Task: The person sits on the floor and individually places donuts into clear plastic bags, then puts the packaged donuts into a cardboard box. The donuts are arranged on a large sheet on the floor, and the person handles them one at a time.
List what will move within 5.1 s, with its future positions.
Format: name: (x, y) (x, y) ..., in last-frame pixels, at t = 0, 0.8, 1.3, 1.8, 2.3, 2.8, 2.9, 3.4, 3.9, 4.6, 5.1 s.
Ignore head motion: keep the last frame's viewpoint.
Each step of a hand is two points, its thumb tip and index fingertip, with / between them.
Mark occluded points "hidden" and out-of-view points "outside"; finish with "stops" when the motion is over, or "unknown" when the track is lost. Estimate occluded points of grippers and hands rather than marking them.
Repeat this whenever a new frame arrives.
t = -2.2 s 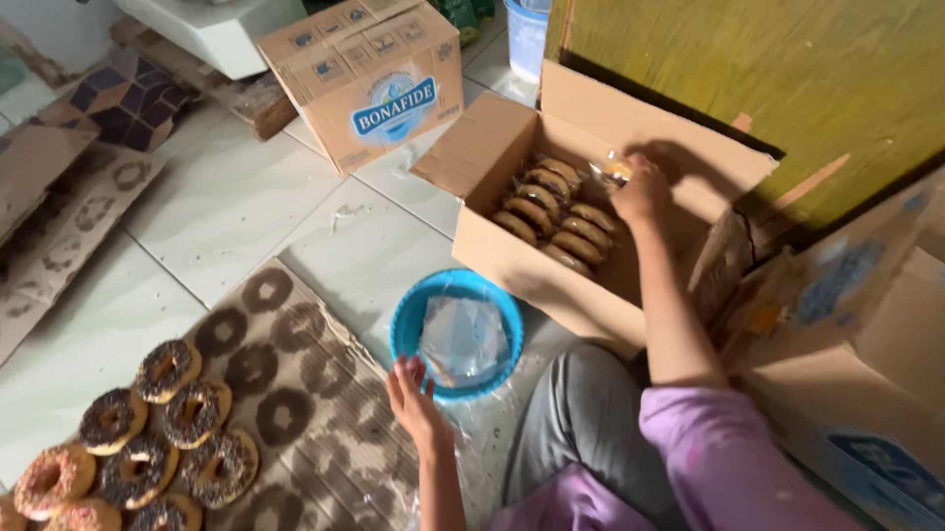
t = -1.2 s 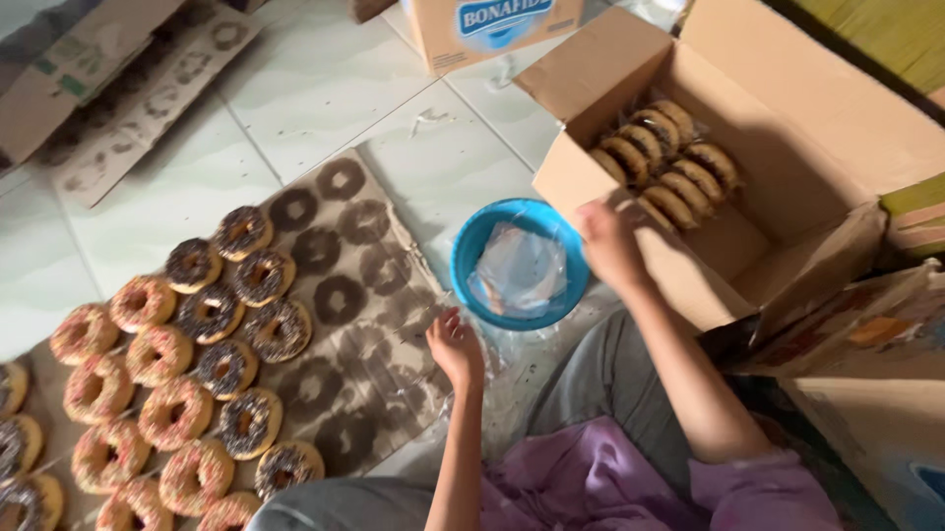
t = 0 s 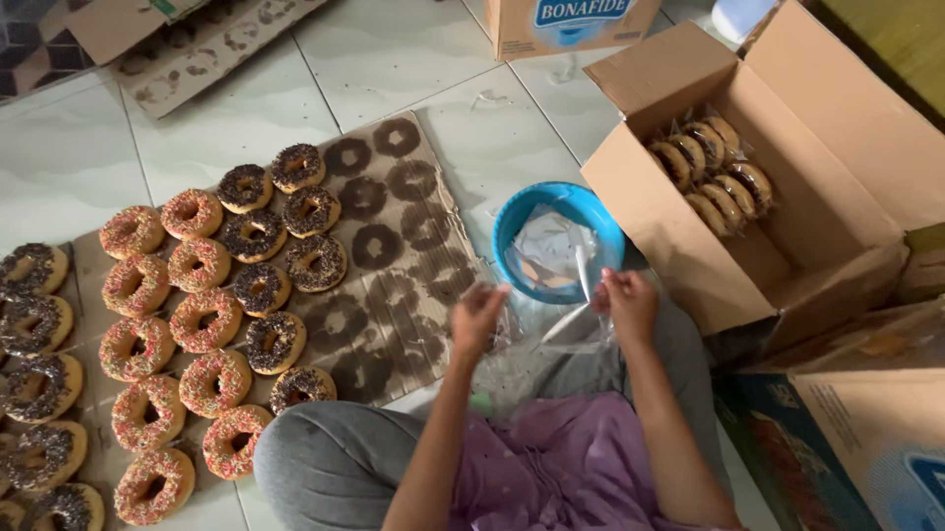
blue plastic basket: (557, 243) (557, 243) (557, 243) (566, 243) (546, 242) (503, 280) (488, 308) (465, 332) (445, 321) (445, 321) (514, 312)
cardboard sheet with donuts: (273, 310) (273, 310) (273, 310) (295, 305) (293, 299) (316, 288) (313, 284) (313, 284) (312, 277) (341, 272) (387, 263)
large clear plastic wrapper: (543, 322) (566, 333) (570, 335) (503, 366) (503, 366) (503, 366) (503, 366) (494, 250) (474, 225) (498, 236) hidden
left hand: (504, 292)/(484, 291) (498, 290)/(503, 297) (512, 258)/(475, 259) (427, 321)/(362, 291) (431, 293)/(367, 264) (450, 294)/(421, 277) (432, 297)/(430, 289) (414, 292)/(408, 292) (405, 295)/(378, 257) (432, 282)/(415, 254) (507, 323)/(457, 274)
right hand: (609, 273)/(613, 285) (639, 300)/(625, 326) (610, 297)/(605, 316) (585, 283)/(590, 292) (581, 291)/(585, 297) (560, 308)/(564, 317) (549, 317)/(555, 325) (510, 234)/(528, 229) (473, 210)/(495, 217) (521, 196)/(540, 207) (542, 295)/(545, 299)

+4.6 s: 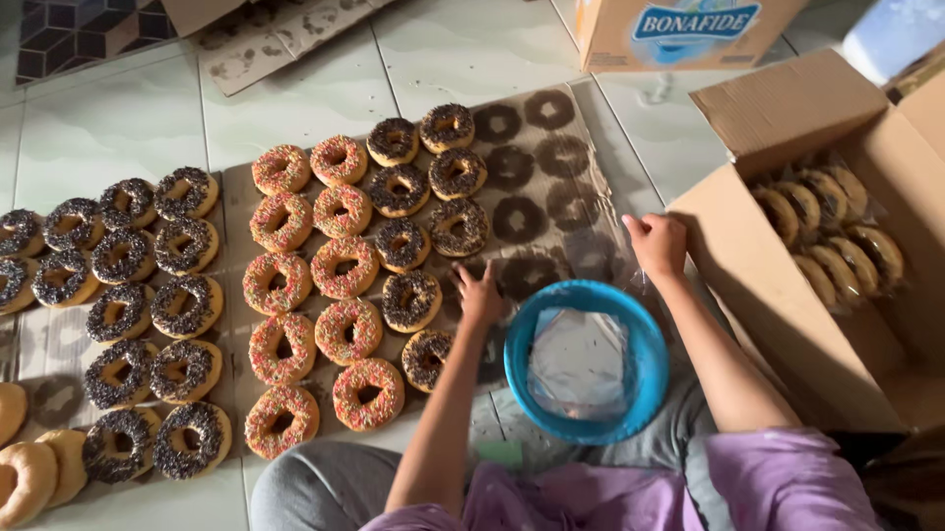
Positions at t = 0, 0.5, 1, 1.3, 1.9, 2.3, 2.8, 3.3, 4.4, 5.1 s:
blue plastic basket: (585, 361) (629, 355) (631, 345) stops
cardboard sheet with donuts: (416, 273) (487, 278) stops
small clear plastic bag: hidden (632, 349) (678, 387) (680, 390) (708, 425) (654, 428) (657, 454) (656, 391) (398, 320) (519, 281)
chocolate sprinkle donut: (459, 229) (459, 229) (459, 229) (459, 229) (459, 229) (459, 229) (459, 229) (459, 229) (450, 225) (663, 334)
left hand: (506, 295)/(492, 263) (617, 365)/(569, 302) (655, 389)/(650, 373) (677, 375)/(668, 368) (686, 387)/(670, 367) (649, 359)/(655, 377) (632, 415)/(674, 393) (582, 347)/(591, 323) (345, 304)/(362, 288) (458, 281)/(489, 279)
right hand: (625, 218)/(644, 233) (660, 340)/(661, 344) (712, 382)/(703, 380) (714, 382)/(700, 381) (722, 358)/(728, 396) (743, 439)/(695, 445) (736, 458)/(628, 422) (618, 416)/(619, 355) (441, 257)/(490, 221) (648, 352)/(710, 290)

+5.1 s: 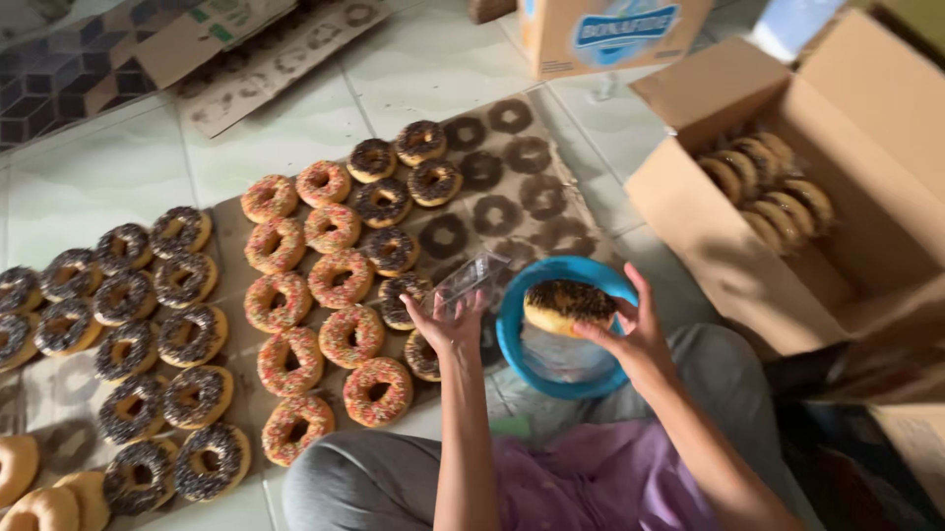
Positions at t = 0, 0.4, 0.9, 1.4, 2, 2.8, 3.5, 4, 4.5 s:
small clear plastic bag: (462, 286) (534, 294) (588, 304) (565, 301) (587, 316) (537, 304) (605, 332) (632, 327) (627, 325)
chocolate sprinkle donut: (569, 307) (632, 310) (610, 318) (570, 302) (595, 318) (544, 307) (615, 343) (646, 338) (640, 336)
left hand: (401, 296)/(437, 290) (490, 293)/(497, 274) (565, 303)/(556, 271) (567, 320)/(565, 290) (524, 297)/(575, 277) (483, 298)/(527, 274) (550, 310)/(554, 305) (581, 294)/(586, 296) (577, 291)/(576, 295)
right hand: (577, 328)/(622, 263) (627, 335)/(683, 277) (612, 359)/(674, 296) (648, 329)/(634, 318) (613, 370)/(603, 358) (665, 448)/(655, 436) (638, 300)/(641, 300) (682, 294)/(666, 296) (676, 313)/(667, 304)

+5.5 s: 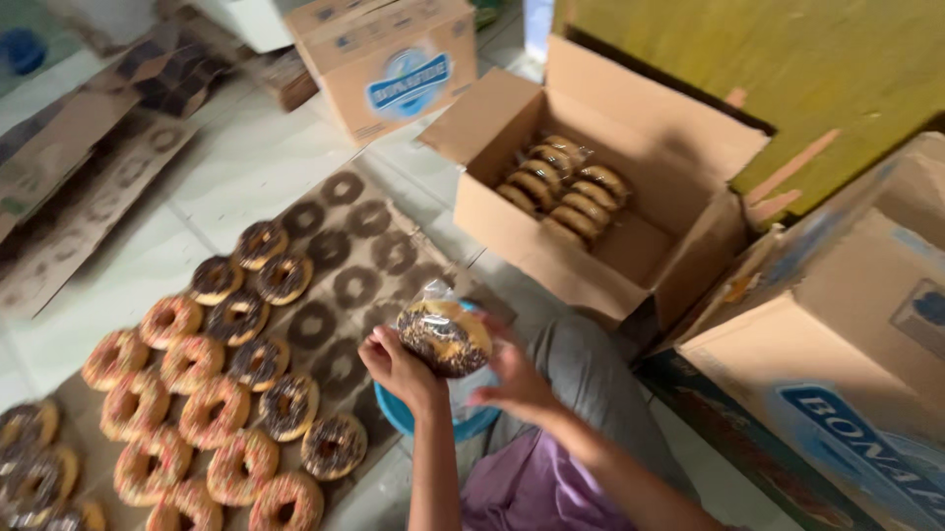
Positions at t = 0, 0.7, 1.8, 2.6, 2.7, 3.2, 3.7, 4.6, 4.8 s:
small clear plastic bag: (443, 333) (662, 141) hidden hidden hidden (614, 251) (614, 251) hidden hidden
chocolate sprinkle donut: (444, 338) (665, 143) hidden hidden hidden (614, 251) (614, 251) hidden hidden
small clear plastic bag: hidden hidden hidden hidden hidden (470, 316) (467, 327) (444, 375) (461, 346)
left hand: (382, 328)/(389, 336) (419, 363)/(419, 364) (417, 365)/(417, 365) (463, 368)/(438, 338) (456, 354)/(429, 337) (449, 310)/(398, 281) (437, 292)/(438, 293) (478, 363)/(495, 348) (413, 369)/(434, 353)
right hand: (478, 372)/(479, 308) (651, 162)/(664, 148) (604, 260)/(614, 259) (564, 253)/(572, 251) (505, 281)/(514, 272) (462, 294)/(461, 293) (459, 290)/(454, 291) (453, 344)/(405, 336) (442, 352)/(416, 330)

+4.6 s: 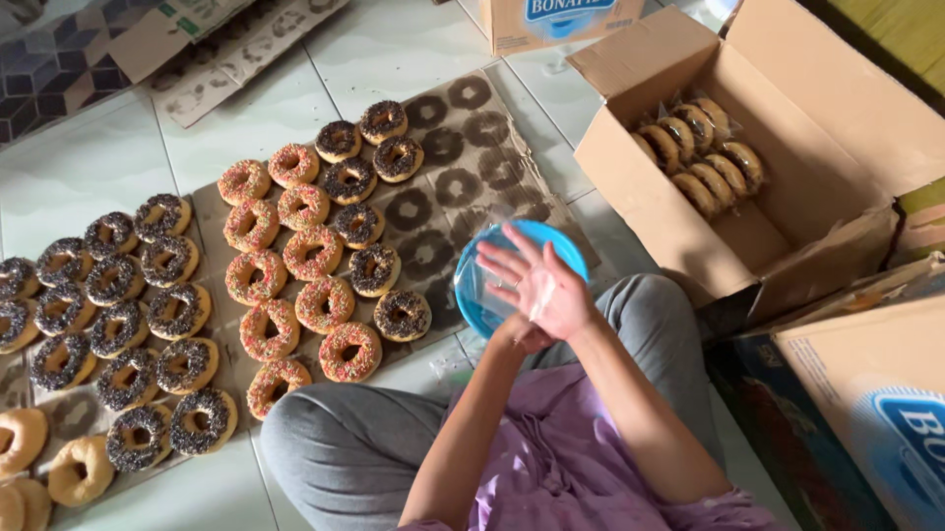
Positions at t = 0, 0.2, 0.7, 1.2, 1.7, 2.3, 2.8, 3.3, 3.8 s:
small clear plastic bag: (514, 283) (539, 263) (510, 302) (349, 269) (336, 267) (413, 240) (516, 254) (528, 259) (542, 245)
chocolate sprinkle donut: (397, 159) (397, 159) (397, 159) (397, 159) (367, 167) (486, 258) (521, 260) (520, 251) (530, 241)
left hand: (540, 290)/(559, 284) (483, 272)/(503, 267) (477, 270)/(485, 257) (310, 263)/(333, 254) (293, 260)/(320, 251) (363, 255)/(386, 250) (482, 252)/(468, 232) (517, 260)/(526, 238) (528, 263)/(522, 245)
right hand: (550, 246)/(502, 229) (533, 253)/(507, 231) (453, 345)/(460, 279) (395, 210)/(411, 179) (347, 185)/(388, 141) (486, 279)/(525, 211) (520, 292)/(572, 232) (553, 292)/(594, 238) (573, 264)/(574, 264)

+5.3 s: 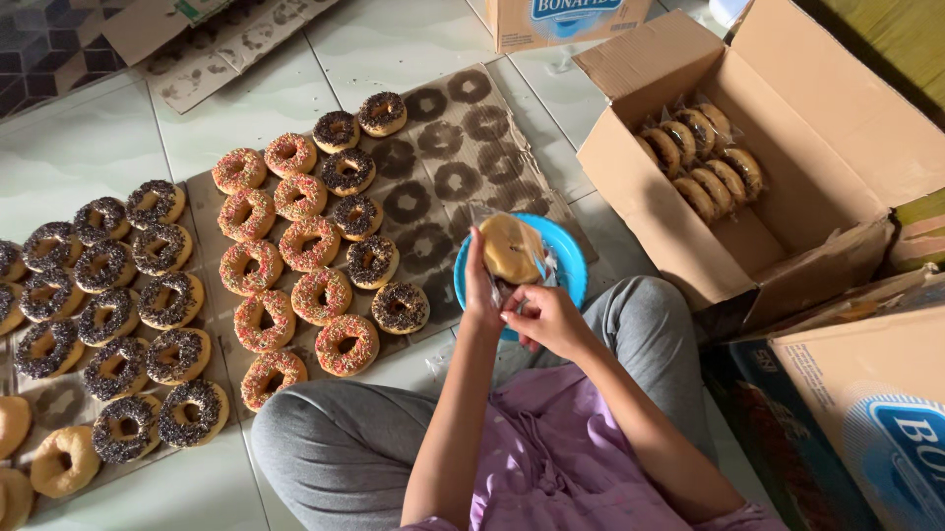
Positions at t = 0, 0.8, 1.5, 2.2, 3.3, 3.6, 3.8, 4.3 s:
small clear plastic bag: (514, 255) (487, 244) (553, 273) (548, 250) (726, 165) (722, 227) (712, 227) hidden
chocolate sprinkle donut: (511, 249) (483, 242) (556, 280) (550, 253) (726, 165) (722, 227) (712, 227) hidden
left hand: (468, 230)/(518, 227) (436, 237)/(483, 220) (514, 241)/(519, 247) (511, 234)/(506, 237) (498, 253)/(484, 246) (528, 299)/(518, 263) (525, 301)/(517, 265) (510, 285)/(510, 285)
right hand: (506, 318)/(508, 315) (533, 295)/(533, 280) (590, 244)/(581, 247) (594, 234)/(588, 228) (703, 185)/(739, 166) (731, 227)/(742, 223) (712, 225)/(718, 226) (697, 189)/(717, 166)

